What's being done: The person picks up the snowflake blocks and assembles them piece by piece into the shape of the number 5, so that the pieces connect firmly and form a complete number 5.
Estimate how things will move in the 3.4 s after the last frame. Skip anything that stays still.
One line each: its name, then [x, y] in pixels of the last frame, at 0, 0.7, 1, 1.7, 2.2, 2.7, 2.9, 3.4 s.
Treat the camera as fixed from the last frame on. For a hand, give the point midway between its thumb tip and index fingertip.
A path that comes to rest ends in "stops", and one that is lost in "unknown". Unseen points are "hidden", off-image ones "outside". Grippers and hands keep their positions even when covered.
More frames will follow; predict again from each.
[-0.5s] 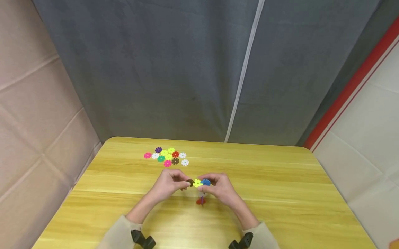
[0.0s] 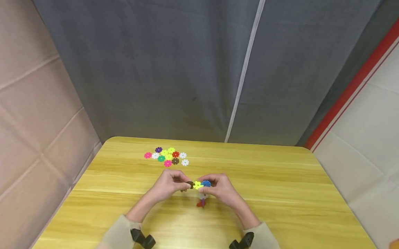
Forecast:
brown snowflake block: [190, 185] [193, 183] [193, 182] [194, 182] [193, 181] [194, 182] [193, 182] [198, 180]
left hand: [189, 187] [192, 185] [192, 184] [191, 184] [191, 183] [192, 184] [189, 184] [167, 170]

